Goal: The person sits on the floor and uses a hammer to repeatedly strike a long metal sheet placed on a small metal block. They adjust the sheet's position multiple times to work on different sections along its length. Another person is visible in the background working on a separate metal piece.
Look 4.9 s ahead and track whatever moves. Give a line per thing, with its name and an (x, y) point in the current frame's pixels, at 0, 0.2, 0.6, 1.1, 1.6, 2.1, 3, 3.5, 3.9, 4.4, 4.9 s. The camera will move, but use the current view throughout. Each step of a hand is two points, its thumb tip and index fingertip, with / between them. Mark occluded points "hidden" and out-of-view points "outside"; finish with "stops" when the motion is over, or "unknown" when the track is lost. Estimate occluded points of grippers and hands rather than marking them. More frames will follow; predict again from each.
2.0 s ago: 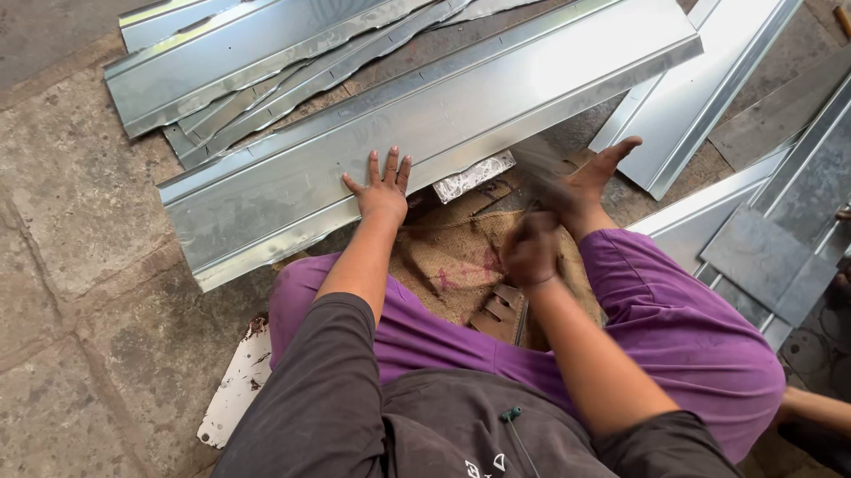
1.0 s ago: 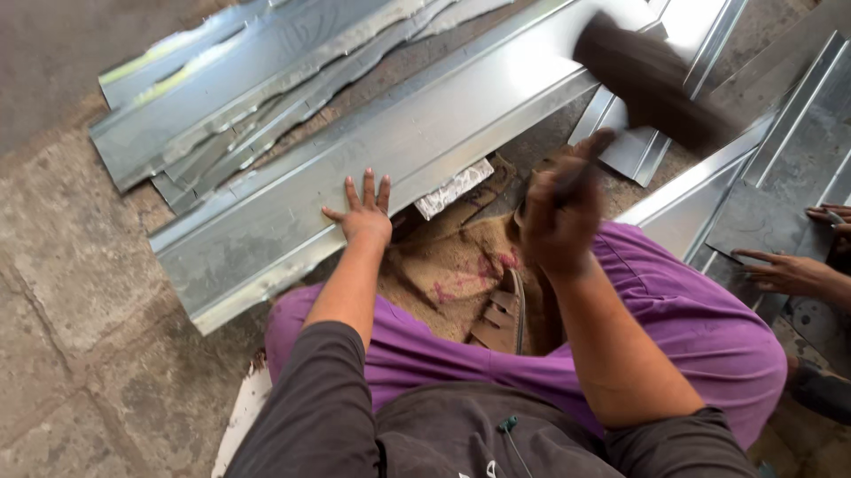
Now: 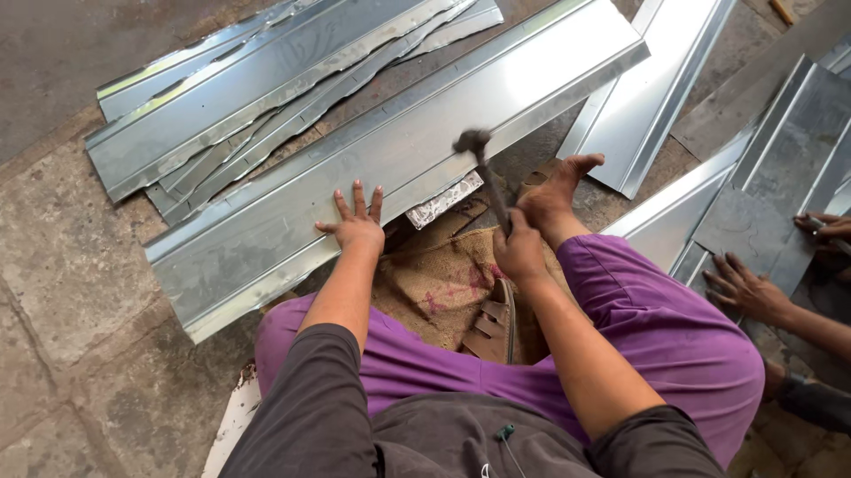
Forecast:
ball-peen hammer: (489, 183) (587, 166) (494, 190) (477, 196) (471, 201) (480, 194) (524, 204) (477, 214) (460, 223) (503, 192) (502, 193)
long galvanized metal sheet: (399, 153) (395, 154) (389, 168) (387, 170) (385, 172) (390, 163) (395, 167) (384, 171) (364, 185) (351, 189) (336, 195)
left hand: (369, 227)/(379, 185) (373, 230)/(379, 186) (373, 229)/(379, 190) (372, 232)/(379, 188) (371, 230)/(376, 187) (376, 235)/(378, 188) (372, 233)/(379, 190) (365, 230)/(376, 190) (316, 251)/(336, 208) (289, 264)/(298, 227) (361, 262)/(370, 202)
right hand: (500, 228)/(507, 214) (533, 202)/(534, 205) (500, 235)/(502, 230) (492, 241)/(496, 229) (490, 242)/(495, 226) (489, 244)/(495, 234) (499, 231)/(505, 225) (494, 258)/(502, 239) (480, 256)/(487, 245) (514, 229)/(528, 220) (508, 230)/(520, 224)

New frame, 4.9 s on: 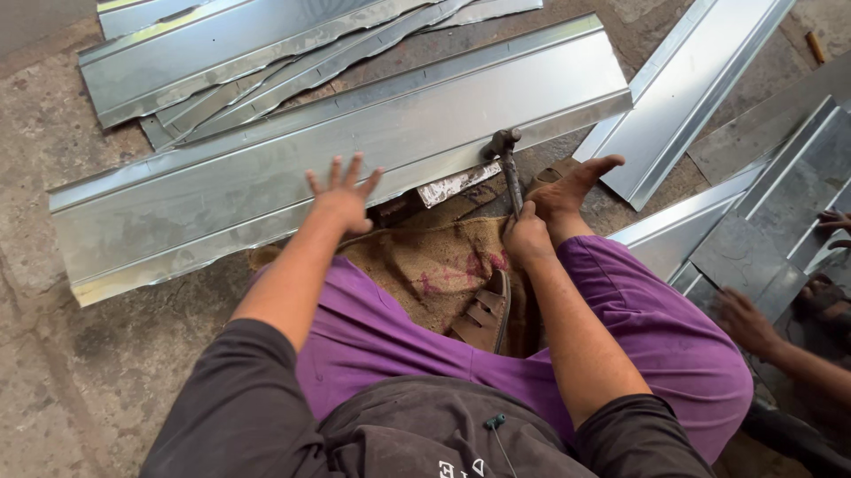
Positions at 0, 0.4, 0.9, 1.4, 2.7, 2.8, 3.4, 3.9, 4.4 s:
ball-peen hammer: (512, 177) (505, 174) (517, 178) (786, 133) (688, 102) (790, 171) (733, 121) (560, 131) (525, 148)
long galvanized metal sheet: (346, 154) (334, 172) (331, 165) (335, 159) (352, 150) stops
left hand: (363, 226)/(379, 167) (398, 201)/(430, 166) (396, 195)/(430, 166) (374, 200)/(404, 157) (386, 205)/(408, 156) (386, 201)/(408, 156) (393, 201)/(406, 154) stops
right hand: (513, 214)/(525, 211) (511, 213)/(523, 206) (513, 216)/(525, 213) (732, 151)/(714, 144) (599, 169)/(593, 153) (652, 172)/(639, 158) (613, 156)/(595, 155) (547, 177)/(551, 170) (525, 195)/(530, 195)

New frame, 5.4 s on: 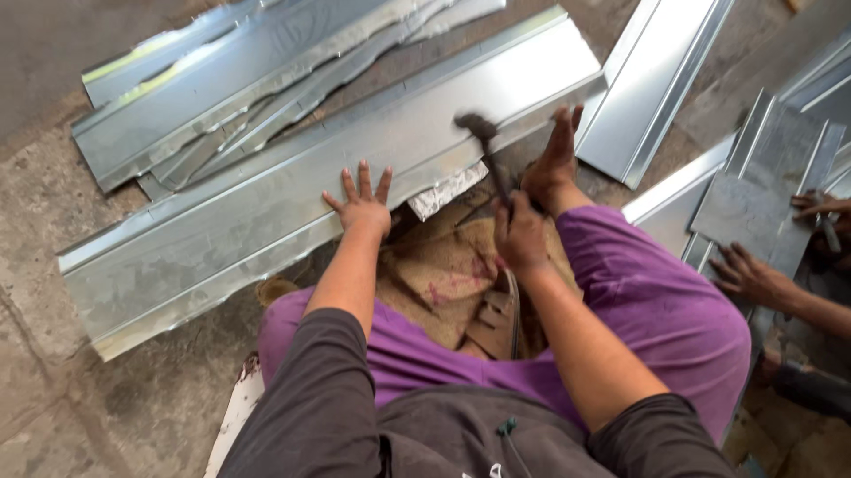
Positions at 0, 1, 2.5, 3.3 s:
ball-peen hammer: (492, 163) (498, 176) (470, 179) (486, 180)
long galvanized metal sheet: (335, 175) (331, 184) (268, 207) (251, 223)
left hand: (387, 219)/(386, 168) (362, 214)/(378, 175) (346, 211)/(356, 220) (318, 232)/(314, 225)
right hand: (499, 207)/(506, 204) (510, 215)/(524, 216) (481, 220)/(492, 218) (497, 224)/(513, 218)

